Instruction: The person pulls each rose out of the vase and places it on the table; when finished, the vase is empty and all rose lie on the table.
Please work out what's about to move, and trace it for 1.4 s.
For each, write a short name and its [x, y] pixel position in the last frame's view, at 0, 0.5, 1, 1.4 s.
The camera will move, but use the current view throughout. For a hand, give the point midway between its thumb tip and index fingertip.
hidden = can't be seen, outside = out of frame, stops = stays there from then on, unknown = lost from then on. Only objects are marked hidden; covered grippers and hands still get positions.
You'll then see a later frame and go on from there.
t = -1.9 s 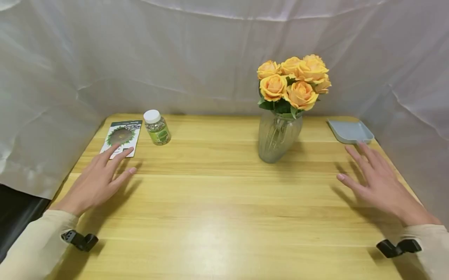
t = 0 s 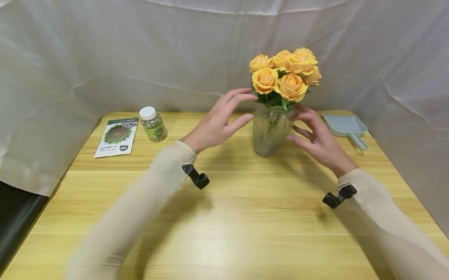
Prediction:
yellow rose with stem: [265, 81] [265, 81] [264, 76] [257, 56]
left hand: [257, 106] [271, 101] [269, 95] [265, 78]
right hand: [292, 128] [281, 128] stops

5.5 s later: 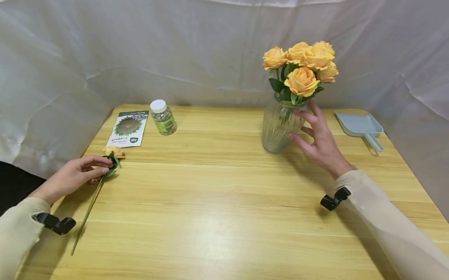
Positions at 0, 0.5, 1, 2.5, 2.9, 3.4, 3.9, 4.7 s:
left hand: [112, 167] [110, 166] [107, 167] [153, 131] [188, 119] [228, 110] [257, 100] [282, 88]

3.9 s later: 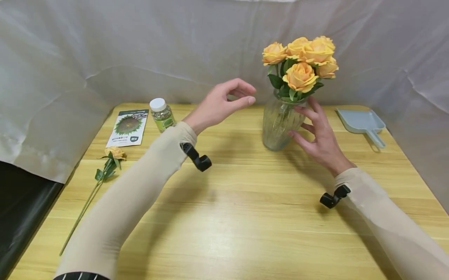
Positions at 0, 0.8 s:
left hand: [256, 97] [281, 85]

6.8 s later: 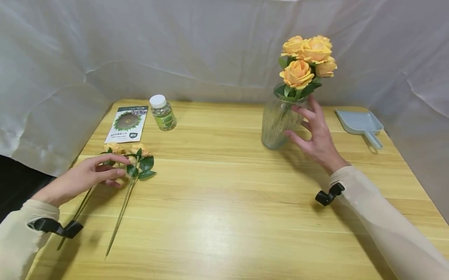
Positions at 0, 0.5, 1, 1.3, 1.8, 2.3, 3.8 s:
yellow rose with stem: [297, 75] [297, 75] [297, 75] [297, 75] [297, 75] [297, 75] [277, 40]
left hand: [128, 166] [125, 148] [173, 134] [201, 125] [252, 111] [286, 105] [283, 67]

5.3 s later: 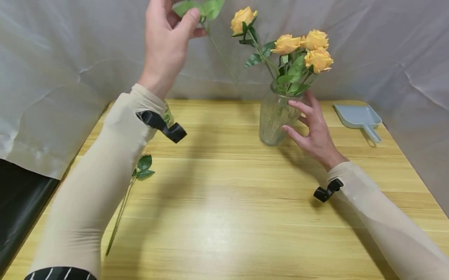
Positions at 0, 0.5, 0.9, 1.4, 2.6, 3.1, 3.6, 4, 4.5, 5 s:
yellow rose with stem: [196, 9] [192, 33] [195, 80] [172, 118] [171, 155] stops
left hand: [198, 1] [208, 60] [204, 103] [181, 135] [172, 171] [174, 170] [168, 166] [171, 153] [188, 122] [227, 102]

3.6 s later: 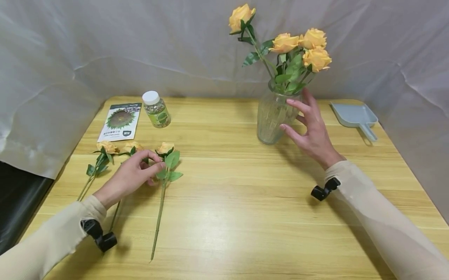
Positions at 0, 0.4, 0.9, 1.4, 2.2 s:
left hand: [166, 165] [169, 152] [186, 121] [224, 101] [261, 68]

